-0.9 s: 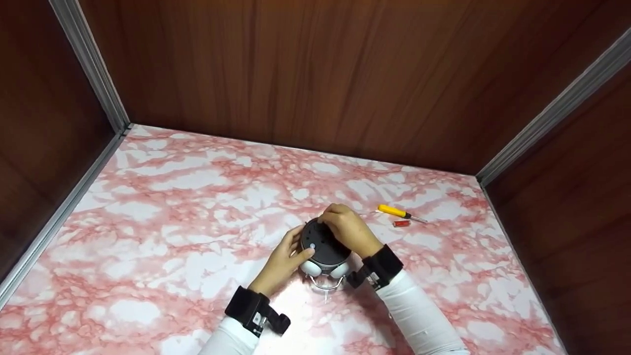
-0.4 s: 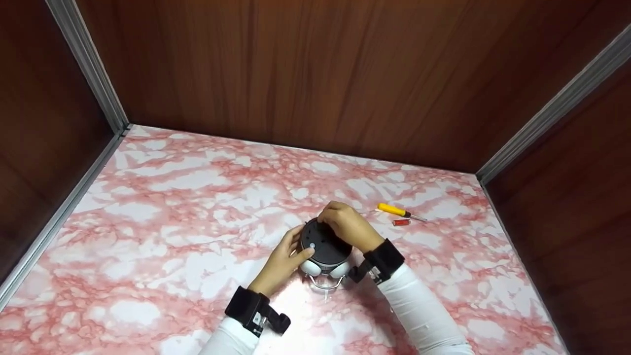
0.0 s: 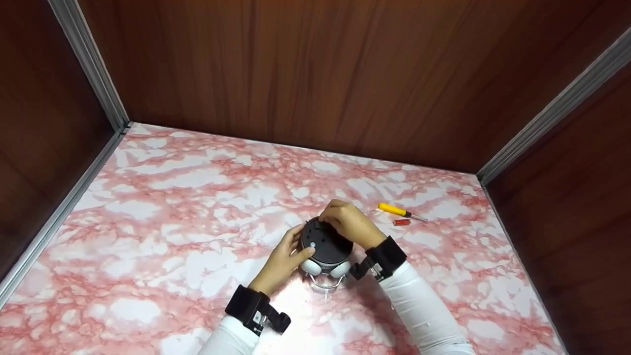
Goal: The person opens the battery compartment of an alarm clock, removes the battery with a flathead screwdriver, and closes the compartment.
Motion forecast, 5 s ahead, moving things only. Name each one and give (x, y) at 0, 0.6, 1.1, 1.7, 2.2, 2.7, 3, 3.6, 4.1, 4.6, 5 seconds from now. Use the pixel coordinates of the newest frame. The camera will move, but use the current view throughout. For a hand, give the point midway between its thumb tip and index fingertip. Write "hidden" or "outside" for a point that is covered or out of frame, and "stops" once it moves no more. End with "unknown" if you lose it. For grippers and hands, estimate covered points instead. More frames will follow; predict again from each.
right hand: (327, 217) (326, 219) (328, 221) (328, 223) (330, 227) (329, 234) (337, 238) (351, 240) (350, 242) (350, 244) (355, 238)

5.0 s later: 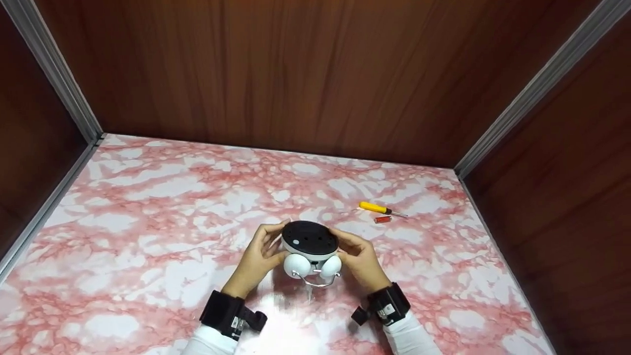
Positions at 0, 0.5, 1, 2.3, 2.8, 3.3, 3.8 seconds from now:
left hand: (294, 236) (286, 226) (284, 224) (292, 227) (291, 229) stops

